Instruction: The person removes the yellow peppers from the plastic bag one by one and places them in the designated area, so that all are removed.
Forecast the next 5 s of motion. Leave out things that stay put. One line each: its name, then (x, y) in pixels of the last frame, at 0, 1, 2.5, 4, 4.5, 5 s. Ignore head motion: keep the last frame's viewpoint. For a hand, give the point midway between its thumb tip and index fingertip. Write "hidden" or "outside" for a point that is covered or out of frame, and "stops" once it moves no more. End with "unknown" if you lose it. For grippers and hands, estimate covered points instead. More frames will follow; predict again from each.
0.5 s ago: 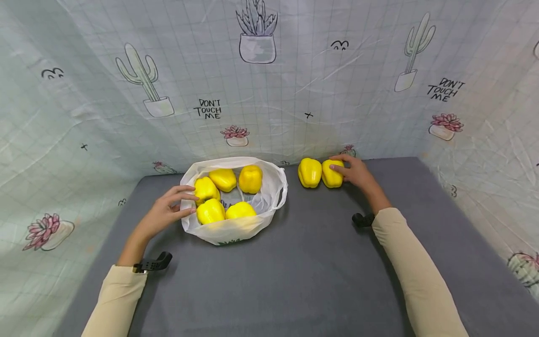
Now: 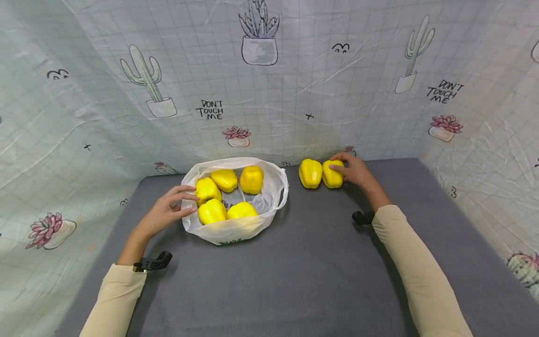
right hand: (329, 163) (323, 159) (288, 178) (251, 190) (230, 202) (225, 214)

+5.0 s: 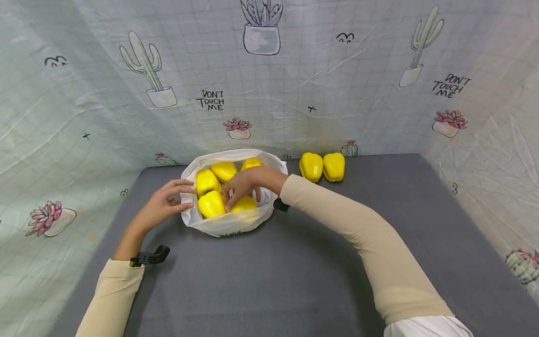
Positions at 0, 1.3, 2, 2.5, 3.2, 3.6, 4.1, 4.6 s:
yellow bell pepper: (243, 205) (252, 199) (252, 191) (258, 185) (267, 182) (278, 182) (285, 180) (292, 176)
right hand: (225, 206) (236, 203) (239, 189) (248, 180) (258, 176) (272, 176) (282, 171) (289, 173)

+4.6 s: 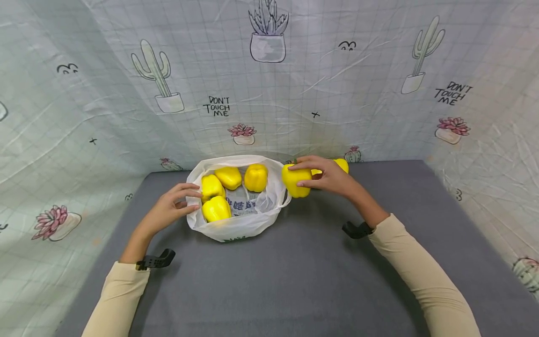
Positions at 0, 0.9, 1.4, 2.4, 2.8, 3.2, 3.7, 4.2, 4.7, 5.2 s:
yellow bell pepper: (296, 181) (319, 176) (333, 176) (352, 174) (355, 175) (356, 175) (356, 174) (358, 174) stops
right hand: (294, 177) (317, 170) (331, 171) (348, 167) (351, 171) (351, 171) (352, 170) (352, 169) (353, 169) (358, 167)

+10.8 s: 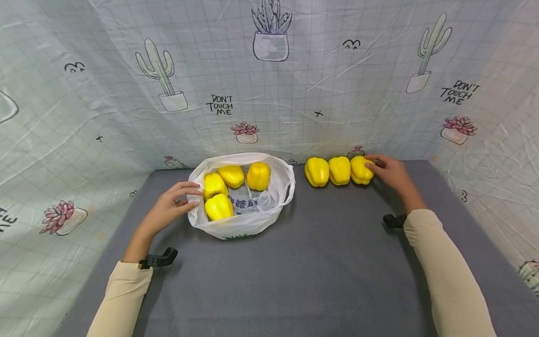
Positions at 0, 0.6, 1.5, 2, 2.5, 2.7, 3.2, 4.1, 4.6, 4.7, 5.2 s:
yellow bell pepper: (219, 207) (219, 207) (219, 207) (219, 207) (219, 207) (219, 207) (219, 207) (222, 208) (236, 194) (242, 191) (259, 186)
right hand: (364, 160) (363, 163) (348, 159) (304, 169) (265, 174) (250, 181) (226, 190) (218, 204) (229, 193) (235, 191) (253, 184)

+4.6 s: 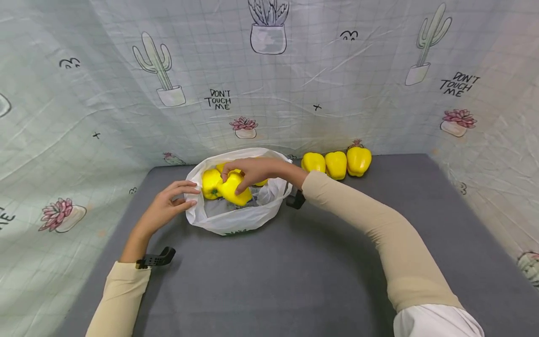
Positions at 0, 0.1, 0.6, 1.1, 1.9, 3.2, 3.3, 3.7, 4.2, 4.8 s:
yellow bell pepper: (235, 189) (241, 187) (258, 181) (272, 182) (284, 181) (294, 183) (294, 183) (302, 183) (312, 183) (318, 185)
right hand: (228, 188) (234, 186) (252, 179) (263, 178) (279, 173) (290, 177) (291, 177) (299, 177) (310, 176) (316, 178)

